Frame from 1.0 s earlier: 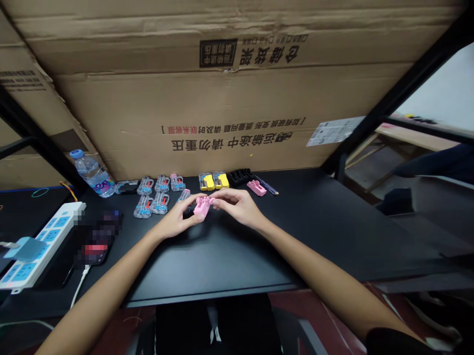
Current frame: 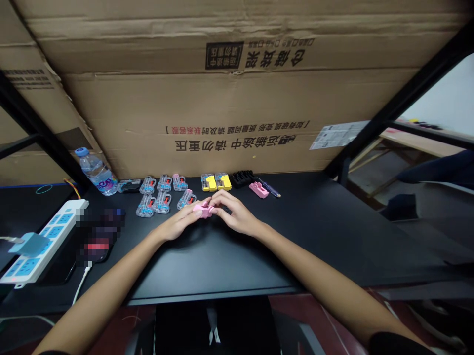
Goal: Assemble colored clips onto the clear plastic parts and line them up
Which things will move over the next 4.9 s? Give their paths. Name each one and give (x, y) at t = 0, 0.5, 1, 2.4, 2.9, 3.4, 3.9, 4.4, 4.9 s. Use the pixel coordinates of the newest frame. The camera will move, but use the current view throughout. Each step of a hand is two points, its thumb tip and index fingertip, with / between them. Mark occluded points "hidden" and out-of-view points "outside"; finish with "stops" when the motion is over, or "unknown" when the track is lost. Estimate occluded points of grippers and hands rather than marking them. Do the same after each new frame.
pink plastic clip: (203, 209) (210, 200) (210, 205) (211, 215) (214, 203) (216, 208) stops
clear plastic part with red and blue insides: (187, 199) (187, 199) (188, 203) (192, 209) (192, 200) (198, 195) (198, 196) (197, 195) (202, 197)
left hand: (202, 209)/(215, 202) (195, 198)/(201, 191) (187, 203)/(194, 195) (198, 225)/(201, 201) (197, 206)/(201, 193) (202, 206)/(196, 183) (203, 209)/(197, 186) (203, 207)/(194, 183) (206, 213)/(199, 187)
right hand: (211, 208)/(209, 210) (215, 200)/(216, 202) (213, 204)/(214, 202) (210, 224)/(205, 213) (213, 199)/(208, 201) (214, 197)/(210, 204) (208, 210)/(209, 210) (209, 211)/(211, 212) (207, 212)/(206, 211)

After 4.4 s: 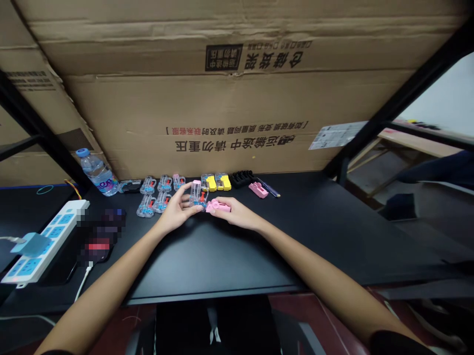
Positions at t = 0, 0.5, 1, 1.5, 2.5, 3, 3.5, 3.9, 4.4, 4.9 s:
pink plastic clip: (218, 207) (217, 208) (216, 208) (216, 209) (217, 208) (210, 201) (211, 198) (212, 192) (208, 202) (210, 204)
clear plastic part with red and blue insides: (198, 195) (203, 197) (202, 197) (202, 199) (201, 204) (202, 202) (206, 191) (200, 188) (201, 193) (204, 205)
left hand: (203, 207)/(195, 184) (206, 213)/(200, 187) (208, 213)/(200, 184) (207, 214)/(198, 183) (207, 214)/(209, 202) (204, 207)/(201, 184) (207, 206)/(203, 211) (202, 202)/(198, 209) (204, 205)/(201, 199) (189, 205)/(190, 189)
right hand: (209, 211)/(212, 212) (207, 212)/(206, 211) (207, 211)/(210, 207) (207, 212)/(210, 208) (209, 216)/(208, 210) (215, 202)/(208, 189) (208, 204)/(204, 200) (212, 198)/(211, 202) (208, 208)/(212, 217) (214, 207)/(219, 216)

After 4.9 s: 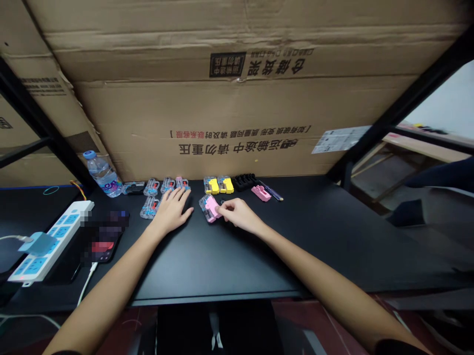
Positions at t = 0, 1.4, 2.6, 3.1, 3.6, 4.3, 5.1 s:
pink plastic clip: (213, 207) (208, 202) (200, 185) stops
pink plastic clip: (261, 193) (261, 193) (261, 193) (261, 193) (260, 192) (224, 203) (207, 220)
clear plastic part with red and blue insides: (207, 208) (202, 199) (194, 185) stops
clear plastic part with red and blue insides: (182, 183) (197, 227) (196, 228) (196, 225) (198, 217) (189, 200) (189, 200)
left hand: (191, 207)/(192, 192) (206, 220)/(213, 214) (202, 207)/(199, 192) (204, 227)/(203, 214) (204, 227)/(202, 204) (214, 226)/(212, 196) (213, 235)/(211, 212)
right hand: (217, 209)/(222, 219) (215, 203)/(224, 220) (218, 205)/(214, 209) (252, 182)/(249, 182) (257, 182)/(258, 184) (220, 196)/(224, 201) (236, 205)/(237, 208)

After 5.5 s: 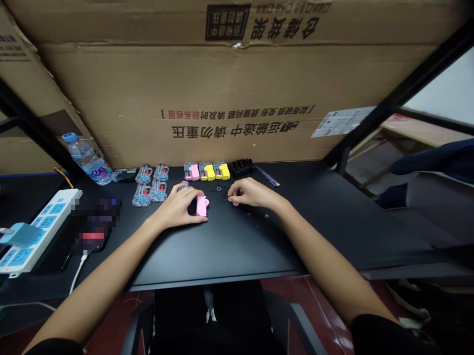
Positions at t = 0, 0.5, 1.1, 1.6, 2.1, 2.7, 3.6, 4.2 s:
small pink ring: (232, 198) (230, 199) (208, 201) (207, 200) (209, 200) (207, 197) hidden hidden
small pink ring: (236, 203) hidden hidden hidden hidden (236, 203) (208, 196) (210, 199)
left hand: (207, 220)/(206, 197) (206, 219)/(206, 197) (207, 219)/(206, 196) (207, 218)/(206, 197) (208, 220)/(207, 198) (202, 211)/(205, 190) stops
right hand: (228, 199)/(230, 201) (231, 200)/(228, 201) (208, 202)/(205, 199) (204, 202)/(206, 197) (203, 204)/(212, 193) (232, 204)/(237, 199) (209, 195)/(206, 193) (206, 199)/(213, 189)

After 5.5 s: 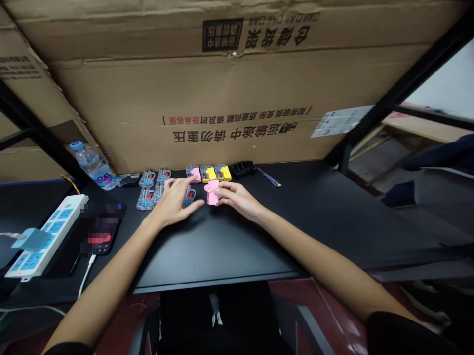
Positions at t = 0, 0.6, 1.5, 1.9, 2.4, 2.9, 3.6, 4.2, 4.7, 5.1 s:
clear plastic part with red and blue insides: (189, 195) (193, 200) (196, 195) (198, 200) (200, 201) (199, 202) (199, 200) (198, 198) stops
left hand: (200, 199)/(200, 177) (186, 202)/(199, 193) (200, 199)/(202, 190) (199, 188)/(200, 189) (201, 190)/(203, 191) (203, 193)/(204, 192) (204, 194)/(202, 187) stops
right hand: (213, 190)/(209, 188) (217, 183)/(212, 188) (214, 185)/(209, 190) (211, 190)/(206, 188) (208, 194)/(204, 192) (208, 195)/(203, 193) (210, 191)/(206, 188) (209, 194)/(204, 191) (206, 197)/(198, 193) (207, 198)/(199, 196)

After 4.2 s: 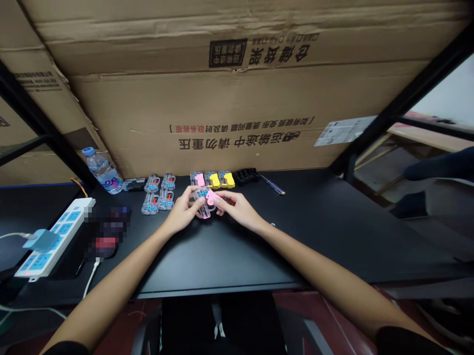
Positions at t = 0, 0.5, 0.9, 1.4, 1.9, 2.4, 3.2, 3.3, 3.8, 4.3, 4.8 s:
pink plastic clip: (214, 199) (212, 200) (213, 201) (212, 203) (217, 196) (217, 188) (192, 186) (187, 187) (186, 198) (190, 200) (190, 189)
clear plastic part with red and blue insides: (203, 204) (203, 202) (203, 203) (203, 203) (205, 196) (203, 187) (184, 186) (180, 187) (179, 197) (181, 191) (183, 186)
left hand: (206, 198)/(204, 191) (206, 198)/(203, 189) (206, 199)/(205, 190) (206, 199)/(205, 190) (207, 201)/(202, 188) (204, 197)/(197, 184) (189, 191)/(190, 177) (184, 191)/(186, 179) (187, 194)/(186, 185) (194, 199)/(192, 200) (192, 201)/(195, 201)
right hand: (213, 200)/(208, 197) (210, 203)/(202, 199) (211, 204)/(203, 202) (210, 205)/(203, 205) (216, 195)/(210, 192) (219, 191)/(215, 187) (215, 198)/(211, 195) (215, 199)/(211, 197) (215, 200)/(211, 200) (237, 182)/(239, 163) (226, 198)/(216, 198)

